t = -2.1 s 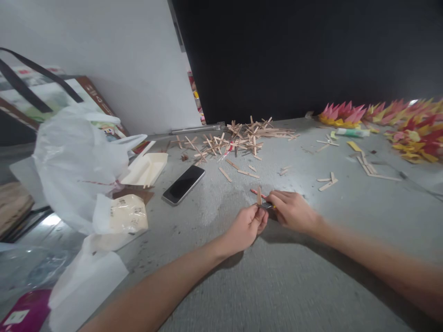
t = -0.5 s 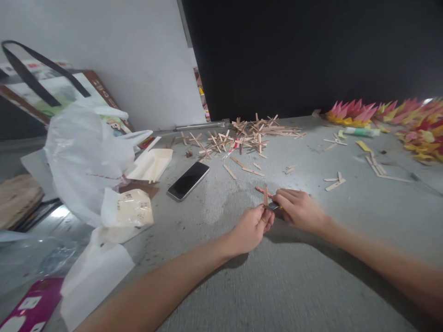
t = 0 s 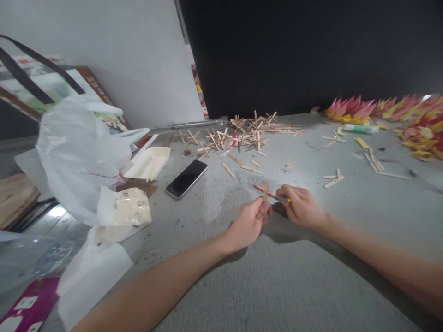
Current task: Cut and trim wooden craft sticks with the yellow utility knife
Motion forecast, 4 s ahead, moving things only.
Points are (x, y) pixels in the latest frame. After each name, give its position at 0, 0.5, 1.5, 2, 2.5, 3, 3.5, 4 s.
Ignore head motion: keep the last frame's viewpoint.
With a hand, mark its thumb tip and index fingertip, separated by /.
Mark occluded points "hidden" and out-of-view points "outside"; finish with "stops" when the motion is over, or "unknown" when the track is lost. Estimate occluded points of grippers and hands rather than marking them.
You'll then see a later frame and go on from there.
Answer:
yellow utility knife: (287, 200) (290, 193) (293, 189) (290, 228) (287, 201) (280, 197) stops
left hand: (270, 203)/(267, 217) (270, 202)/(271, 204) (272, 203)/(270, 215) (266, 195)/(270, 211) (265, 195)/(266, 204) (269, 199)/(269, 207) (269, 199)/(270, 208) (270, 199)/(271, 214)
right hand: (281, 199)/(276, 201) (282, 193)/(279, 194) (276, 192)/(272, 189) (280, 218)/(267, 218) (284, 211)/(272, 197) (284, 198)/(269, 192) (284, 199)/(267, 193) (284, 200)/(267, 196)

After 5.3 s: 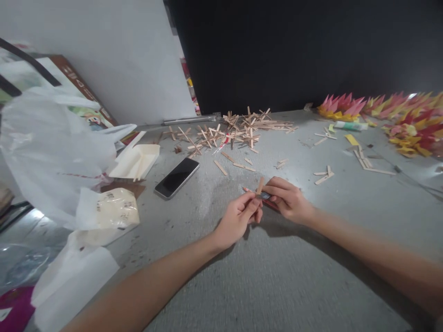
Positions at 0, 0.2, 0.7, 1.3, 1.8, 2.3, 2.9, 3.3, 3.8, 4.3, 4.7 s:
yellow utility knife: (270, 196) (270, 197) (269, 196) (279, 184) (270, 197) (269, 195) (269, 195) (268, 197) (264, 199) (265, 197) (283, 181)
wooden craft stick: (260, 187) (260, 187) (258, 185) (257, 183) (258, 185) (255, 184) (253, 184) (255, 187) (249, 189) (255, 190) (260, 190)
left hand: (259, 198)/(259, 210) (260, 199)/(259, 211) (258, 197)/(259, 207) (257, 196)/(257, 208) (258, 197)/(260, 203) (259, 198)/(259, 202) (257, 197)/(255, 189) (256, 198)/(257, 192) (252, 199)/(253, 196) (255, 200)/(255, 193) (261, 198)/(258, 198)
right hand: (270, 194)/(257, 194) (271, 194)/(257, 193) (269, 194)/(255, 190) (282, 188)/(269, 187) (273, 197)/(260, 192) (273, 196)/(260, 189) (273, 196)/(260, 188) (272, 198)/(261, 193) (270, 201)/(265, 196) (269, 199)/(268, 196) (267, 185)/(270, 189)

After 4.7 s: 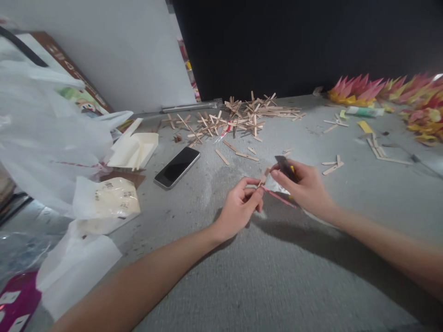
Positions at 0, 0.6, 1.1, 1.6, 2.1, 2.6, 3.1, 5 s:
yellow utility knife: (289, 170) (287, 179) (289, 183) (287, 181) (291, 200) (277, 203) (274, 207) hidden
wooden craft stick: (263, 180) (265, 187) (265, 187) (259, 186) (264, 210) (257, 211) (255, 212) hidden
left hand: (264, 188)/(261, 188) (268, 194)/(262, 201) (268, 194)/(262, 200) (262, 190)/(259, 196) (259, 206)/(253, 214) (256, 208)/(252, 212) (256, 208)/(252, 212) (257, 227)/(256, 215)
right hand: (271, 175)/(274, 179) (268, 178)/(272, 186) (269, 178)/(275, 188) (269, 183)/(280, 188) (292, 207)/(296, 209) (280, 206)/(290, 210) (278, 210)/(285, 213) unknown

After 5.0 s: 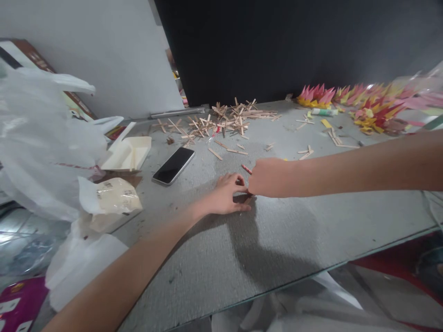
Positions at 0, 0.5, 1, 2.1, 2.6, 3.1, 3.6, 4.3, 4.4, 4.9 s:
yellow utility knife: hidden hidden (256, 193) (265, 200) (267, 197) (264, 198) stops
red patterned pencil: (248, 171) (248, 171) (248, 171) (248, 171) (248, 171) (248, 171) (248, 171) (262, 179) stops
left hand: (252, 208)/(250, 200) (254, 210)/(251, 199) (253, 210)/(252, 199) (253, 209)/(253, 197) (253, 211)/(257, 187) (257, 207)/(254, 181) (256, 210)/(253, 185) stops

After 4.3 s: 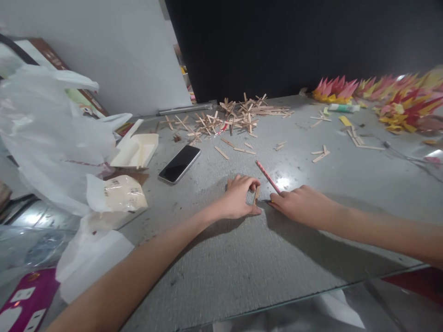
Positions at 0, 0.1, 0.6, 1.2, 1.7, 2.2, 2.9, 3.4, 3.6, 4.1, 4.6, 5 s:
yellow utility knife: (270, 202) (270, 202) (269, 202) (271, 202) (273, 202) (280, 203) (271, 200) (270, 200) (269, 199) (272, 201) (288, 186) (289, 171)
left hand: (262, 214)/(260, 189) (262, 215)/(260, 189) (261, 215)/(260, 189) (262, 214)/(268, 193) (262, 214)/(269, 197) (259, 212)/(266, 190) (261, 213)/(266, 190) (260, 213)/(266, 191) (261, 212)/(266, 190) (259, 211)/(266, 192) (258, 196)/(259, 199) (252, 194)/(249, 198)
right hand: (276, 204)/(281, 204) (275, 204)/(282, 205) (288, 202)/(281, 205) (276, 204)/(280, 205) (277, 205)/(282, 211) (283, 206)/(290, 210) (273, 203)/(282, 205) (272, 203)/(277, 207) (273, 202)/(277, 208) (273, 205)/(279, 210) (285, 191)/(289, 191) (290, 176)/(281, 168)

